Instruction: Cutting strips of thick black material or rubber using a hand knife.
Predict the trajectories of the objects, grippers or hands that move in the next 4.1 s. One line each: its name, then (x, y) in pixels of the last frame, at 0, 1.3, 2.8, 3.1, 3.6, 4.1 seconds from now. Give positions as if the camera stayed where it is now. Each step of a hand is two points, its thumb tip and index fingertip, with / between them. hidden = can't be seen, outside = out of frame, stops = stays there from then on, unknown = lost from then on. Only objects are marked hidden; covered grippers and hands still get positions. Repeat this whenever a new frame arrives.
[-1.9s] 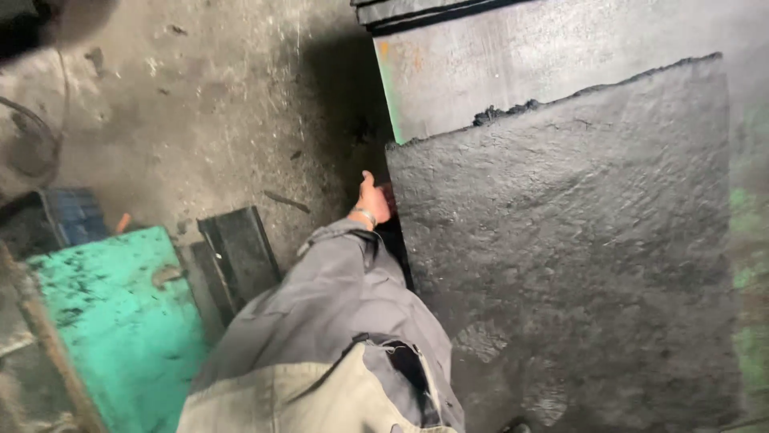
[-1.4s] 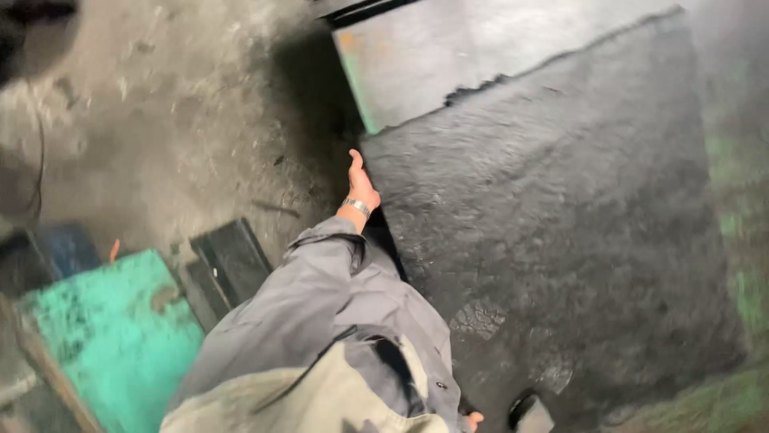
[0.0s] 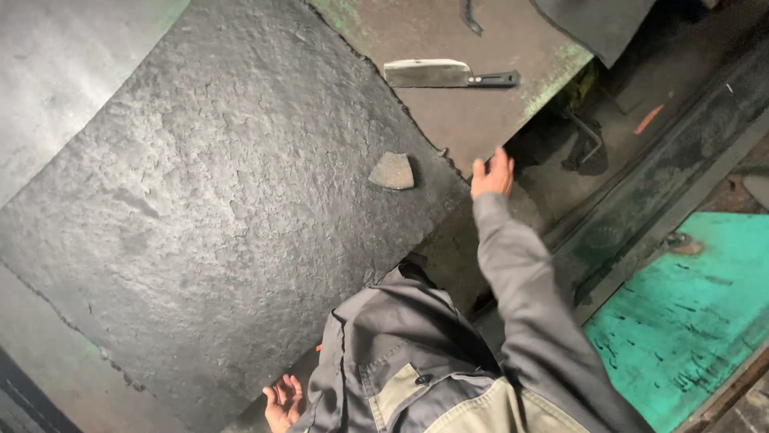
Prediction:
large knife with black handle: (447, 75) (544, 186) (487, 67) (447, 91) (508, 42) (401, 158)
left hand: (260, 385)/(271, 380) (317, 316)/(334, 313) (259, 286)/(274, 284) (255, 281)/(271, 277) (259, 278)/(274, 273) (252, 338)/(255, 330)
right hand: (477, 163)/(499, 147) (532, 165)/(520, 173) (477, 110)/(479, 114) (456, 132)/(465, 110) (488, 93)/(494, 92) (432, 194)/(429, 171)

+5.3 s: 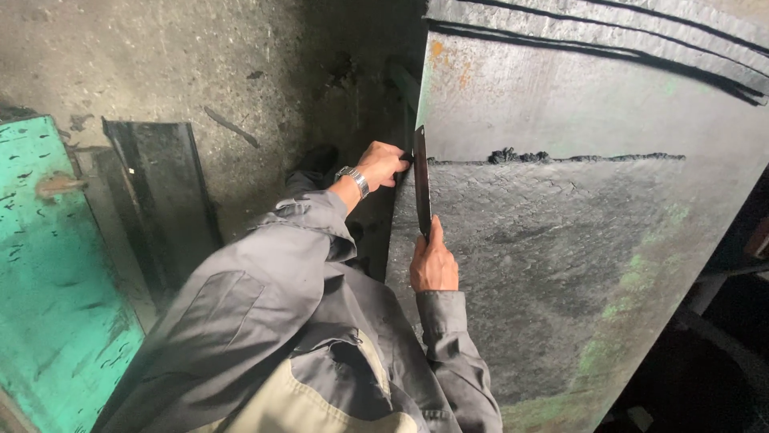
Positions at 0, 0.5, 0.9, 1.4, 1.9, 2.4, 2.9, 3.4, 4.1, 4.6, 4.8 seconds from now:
large knife with black handle: (422, 186) (415, 165) (413, 133) (413, 141) (413, 156) (410, 197) (416, 211) (410, 168) (408, 190) (408, 176) (414, 163)
narrow black rubber strip: hidden hidden hidden hidden (401, 144) (396, 148) (394, 153) (398, 153) (388, 156) (394, 162) (403, 148)
left hand: (407, 163)/(406, 155) (411, 146)/(407, 153) (409, 138)/(403, 151) (402, 134)/(401, 146) (402, 140)/(400, 154) (403, 159)/(398, 168) (403, 163)/(396, 172) (408, 178)/(396, 185) (400, 171)/(396, 180) (406, 183)/(398, 190) (413, 174)/(405, 182)
right hand: (422, 238)/(438, 215) (410, 211)/(429, 195) (412, 178)/(425, 170) (411, 184)/(424, 174) (410, 197)/(424, 187) (408, 237)/(425, 220) (415, 252)/(434, 233) (409, 206)/(421, 196) (408, 228)/(422, 215) (409, 212)/(422, 203) (413, 203)/(426, 196)

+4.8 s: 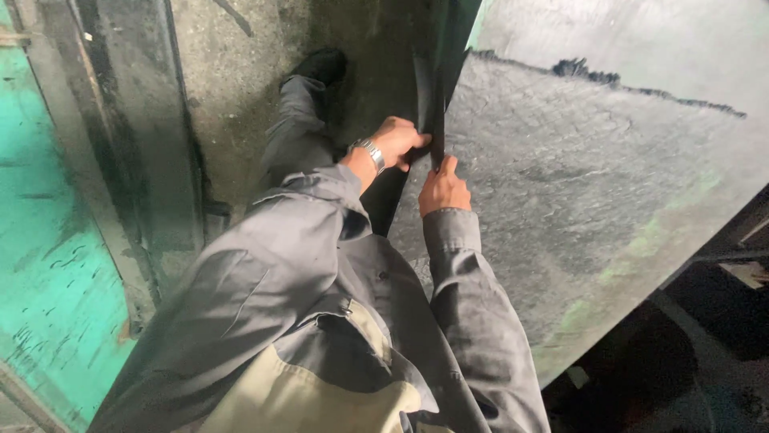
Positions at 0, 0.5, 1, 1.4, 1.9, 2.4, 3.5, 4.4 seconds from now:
large knife with black handle: (437, 130) (431, 141) (431, 161) (436, 144) (433, 141) (433, 166) (426, 212) (431, 194)
narrow black rubber strip: (423, 106) (409, 101) (407, 101) (421, 115) (411, 112) (411, 122) (401, 134) (412, 121)
left hand: (430, 138)/(419, 146) (422, 128)/(416, 135) (419, 127)/(413, 134) (426, 145)/(417, 149) (421, 138)/(415, 143) (418, 146)/(409, 149) (413, 150)/(409, 154) (421, 151)/(411, 148)
right hand: (429, 176)/(444, 170) (425, 181)/(439, 177) (426, 206)/(439, 199) (429, 191)/(443, 184) (427, 182)/(440, 179) (427, 206)/(440, 199) (420, 257)/(440, 238) (423, 237)/(438, 226)

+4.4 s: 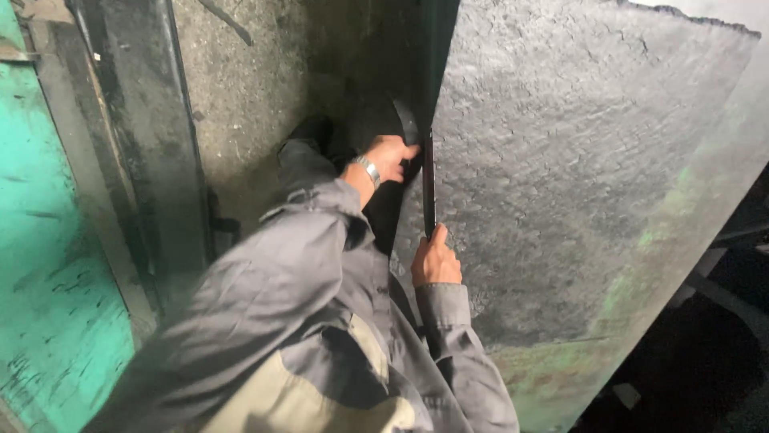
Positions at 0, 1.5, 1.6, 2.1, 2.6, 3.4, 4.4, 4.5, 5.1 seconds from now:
large knife with black handle: (429, 192) (427, 181) (422, 159) (425, 185) (431, 157) (430, 195) (425, 191) (420, 167) (421, 183)
narrow black rubber strip: (407, 123) (403, 128) (400, 131) (400, 138) (412, 144) (407, 131) (405, 145) (398, 142) (399, 145)
left hand: (419, 152)/(409, 150) (418, 161)/(410, 167) (416, 160)/(409, 165) (414, 161)/(409, 168) (422, 163)/(414, 169) (417, 147)/(414, 152) (414, 164)/(407, 169) stops
right hand: (424, 237)/(439, 226) (424, 225)/(434, 220) (422, 203)/(433, 198) (425, 227)/(436, 225) (425, 197)/(438, 193) (426, 234)/(444, 223) (422, 233)/(433, 227) (421, 207)/(431, 202) (420, 225)/(432, 220)

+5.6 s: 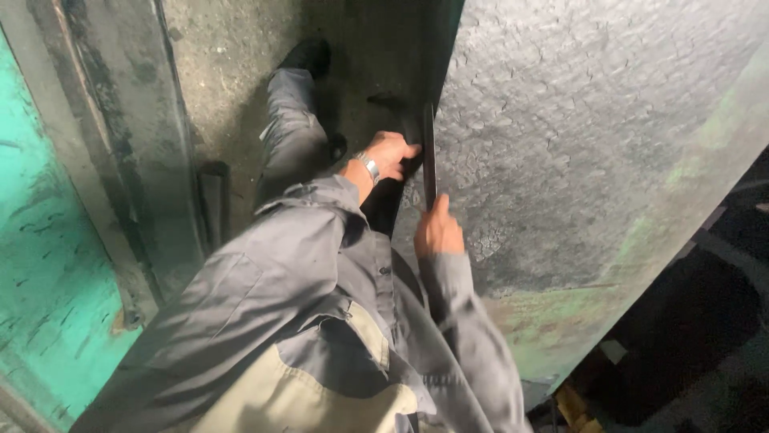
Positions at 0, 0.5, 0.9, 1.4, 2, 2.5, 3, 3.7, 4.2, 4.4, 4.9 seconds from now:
large knife with black handle: (429, 166) (427, 145) (428, 174) (433, 132) (429, 138) (426, 151) (430, 128) (427, 152) (427, 134) (432, 130) (423, 138)
narrow black rubber strip: (407, 123) (400, 119) (400, 123) (409, 103) (402, 106) (400, 117) (409, 106) (398, 100) (402, 116) (409, 117) (396, 113)
left hand: (420, 147)/(412, 149) (414, 139)/(409, 144) (414, 142)/(409, 144) (423, 131)/(416, 134) (418, 134)/(412, 140) (416, 141)/(409, 147) (423, 139)/(415, 142) (413, 118)/(406, 125) (415, 147)/(415, 148) (423, 141)/(411, 145) (414, 136)/(408, 141)
right hand: (425, 211)/(438, 207) (423, 190)/(436, 186) (424, 218)/(436, 217) (428, 188)/(438, 186) (426, 186)/(439, 183) (423, 191)/(435, 189) (425, 181)/(438, 179) (421, 201)/(440, 189) (421, 179)/(436, 176) (424, 174)/(438, 171) (419, 183)/(432, 177)

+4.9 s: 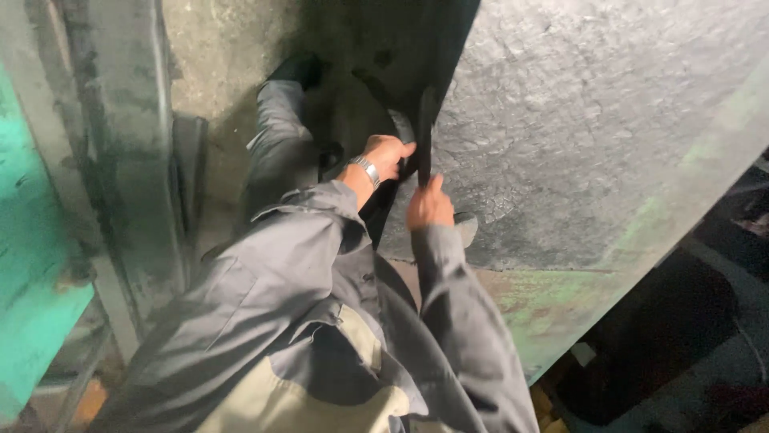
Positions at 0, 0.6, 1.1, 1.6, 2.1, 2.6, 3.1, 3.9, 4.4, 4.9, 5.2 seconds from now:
large knife with black handle: (425, 147) (430, 160) (430, 183) (429, 153) (432, 161) (433, 173) (434, 146) (436, 143) (422, 135) (421, 167) (424, 149)
narrow black rubber strip: (399, 119) (401, 120) (408, 125) (401, 122) (408, 127) (412, 119) (408, 118) (408, 130) (399, 126) (397, 123) (403, 137)
left hand: (417, 142)/(410, 147) (417, 139)/(409, 142) (420, 150)/(409, 151) (414, 144)/(411, 149) (418, 153)/(412, 154) (423, 140)/(409, 139) (420, 141)/(416, 147) (422, 153)/(413, 159) (411, 146)/(407, 153) (413, 146)/(404, 153) (417, 159)/(407, 166)
right hand: (419, 191)/(433, 185) (422, 204)/(435, 203) (423, 228)/(436, 221) (423, 198)/(436, 196) (424, 204)/(436, 201) (425, 214)/(436, 214) (426, 194)/(440, 189) (424, 191)/(438, 187) (416, 179)/(428, 178) (418, 213)/(433, 208) (417, 191)/(431, 188)

